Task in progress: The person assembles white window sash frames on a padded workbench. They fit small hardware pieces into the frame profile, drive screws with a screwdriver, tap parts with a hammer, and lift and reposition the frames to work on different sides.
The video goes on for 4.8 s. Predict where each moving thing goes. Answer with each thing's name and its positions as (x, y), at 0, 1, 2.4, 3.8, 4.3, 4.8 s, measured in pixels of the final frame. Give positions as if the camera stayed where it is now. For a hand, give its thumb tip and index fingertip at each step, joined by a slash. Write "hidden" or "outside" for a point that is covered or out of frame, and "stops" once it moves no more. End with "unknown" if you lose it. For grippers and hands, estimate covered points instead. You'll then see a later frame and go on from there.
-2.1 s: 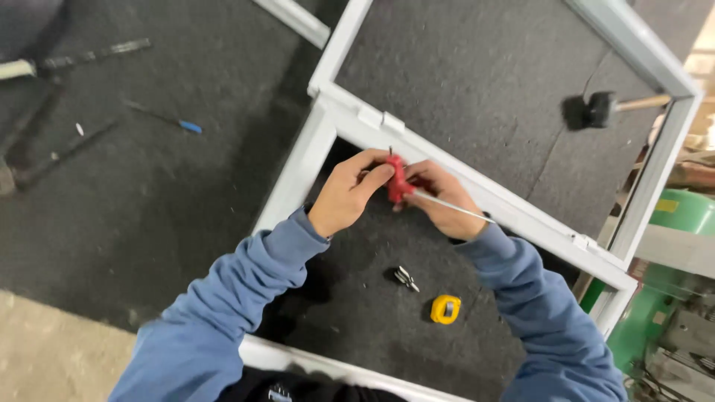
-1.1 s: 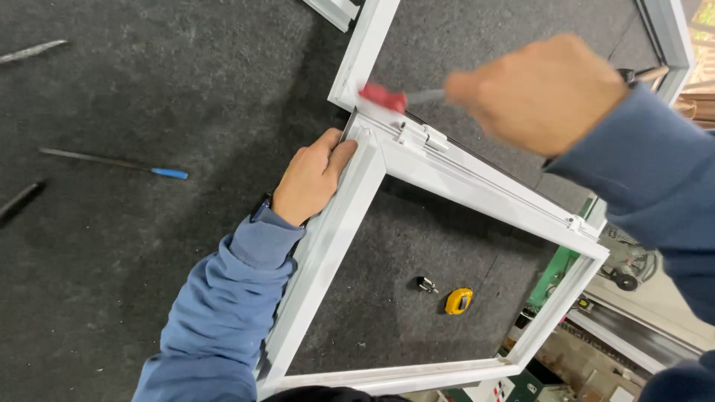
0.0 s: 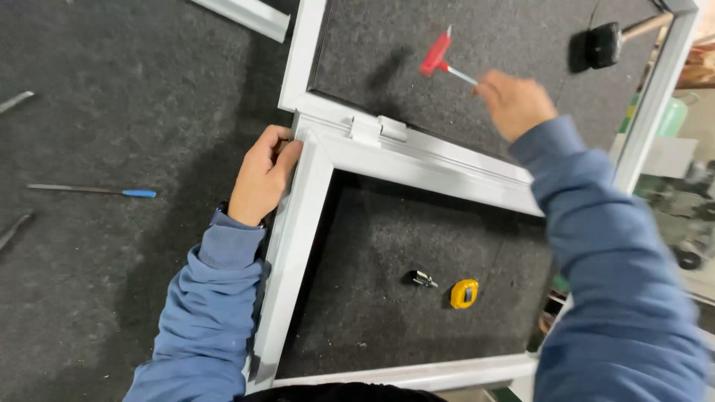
stubby black and cream screwdriver: (422, 278) (394, 94) (368, 129) (361, 111) stops
white hinged window frame: (425, 262) (462, 218) (412, 170) (426, 201) stops
left hand: (298, 145)/(295, 145) (284, 66)/(280, 74) (320, 139)/(294, 114) (377, 112)/(350, 100) (384, 110)/(361, 98) (378, 115)/(357, 103)
right hand: (482, 89)/(480, 91) (409, 88)/(401, 68) (382, 108)/(356, 88) (362, 98)/(359, 98) (365, 99)/(353, 94) (374, 98)/(357, 92)

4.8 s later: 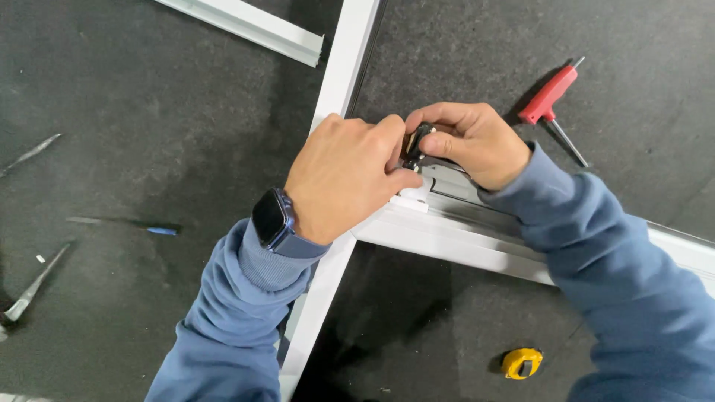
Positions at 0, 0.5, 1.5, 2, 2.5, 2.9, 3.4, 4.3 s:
stubby black and cream screwdriver: (414, 145) (421, 147) (421, 148) (462, 155) (458, 152) (452, 149) (446, 165) (470, 154)
left hand: (420, 182)/(392, 163) (426, 178)/(390, 176) (417, 176)/(390, 174) (432, 189)/(423, 183) (430, 196)/(435, 188) (429, 183)/(450, 174) (433, 191)/(444, 180) (423, 190)/(454, 183)
right hand: (425, 143)/(407, 128) (428, 145)/(403, 125) (422, 137)/(408, 123) (455, 145)/(432, 130) (451, 146)/(424, 133) (432, 148)/(438, 144) (435, 143)/(434, 139) (442, 167)/(429, 145)

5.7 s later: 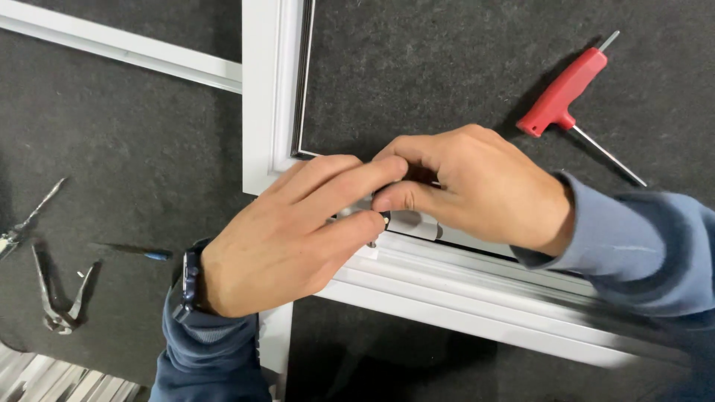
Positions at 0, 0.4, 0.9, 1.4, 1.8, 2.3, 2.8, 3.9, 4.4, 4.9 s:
red T-handle hex key: (563, 100) (563, 100) (563, 100) (563, 100) (563, 100) (563, 100) (563, 100) (563, 100) (576, 66) outside
stubby black and cream screwdriver: (385, 207) (386, 209) (389, 214) (515, 235) outside (488, 377) stops
white hinged window frame: (469, 313) (469, 313) (469, 313) (469, 313) (469, 313) (502, 279) (523, 238) stops
left hand: (359, 239)/(372, 220) (358, 227)/(380, 217) (345, 223)/(395, 197) (340, 265)/(370, 246) outside outside outside outside (612, 69)/(572, 69) outside
right hand: (376, 202)/(373, 170) (403, 195)/(361, 169) (403, 196)/(383, 173) (551, 273)/(525, 235) outside outside outside unknown

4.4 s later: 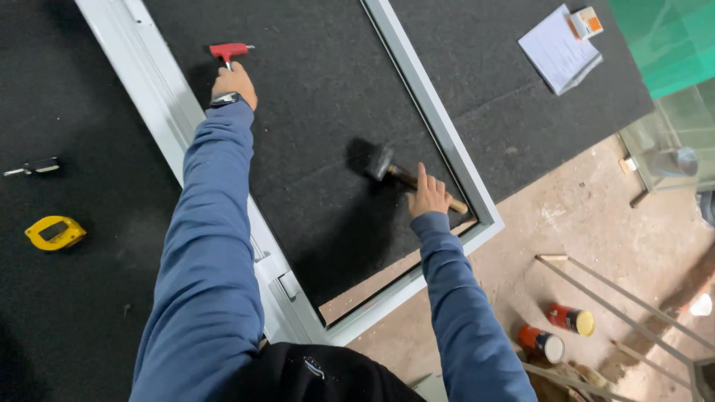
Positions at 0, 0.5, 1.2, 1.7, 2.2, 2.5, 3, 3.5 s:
red T-handle hex key: (228, 54) (93, 213) (81, 271) stops
rubber mallet with wooden handle: (411, 181) (271, 198) (137, 268) stops
white hinged window frame: (190, 179) (190, 179) (109, 183) (61, 209) (345, 113) (322, 108) (287, 105) (284, 102)
left hand: (246, 85)/(233, 67) (132, 241)/(120, 236) outside outside (452, 312)/(425, 251) (449, 269)/(430, 234) (428, 271)/(413, 227) (420, 262)/(413, 229)
right hand: (407, 192)/(419, 162) (269, 238)/(258, 189) (137, 319)/(103, 282) (354, 302)/(339, 274) (712, 280)/(590, 187) (544, 158)/(493, 159) (445, 186)/(458, 160) (456, 159)/(451, 152)

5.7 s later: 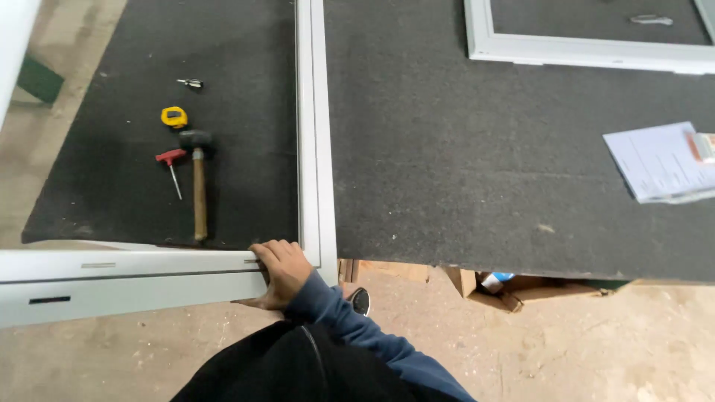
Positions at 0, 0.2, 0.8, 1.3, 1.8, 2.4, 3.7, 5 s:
white hinged window frame: (179, 145) (211, 125) (322, 142) (320, 162) (327, 212) (336, 221) (338, 250) (358, 148)
right hand: (240, 300)/(255, 244) (298, 293)/(299, 245) (366, 301)/(366, 261) (365, 301)/(368, 266) (452, 272)/(466, 261) (472, 260)/(471, 265) (465, 300)/(461, 306) (474, 161)/(469, 171)

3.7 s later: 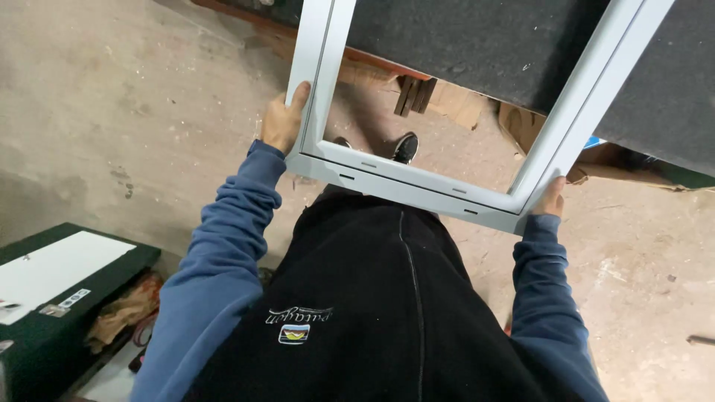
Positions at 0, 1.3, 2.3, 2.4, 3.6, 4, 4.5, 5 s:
white hinged window frame: (447, 84) outside outside outside outside outside outside outside
left hand: (306, 85)/(303, 97) outside outside outside (269, 3)/outside outside unknown
right hand: (565, 179)/(544, 180) outside (714, 44)/outside (711, 47)/(714, 2) (693, 140)/(697, 105) outside outside outside

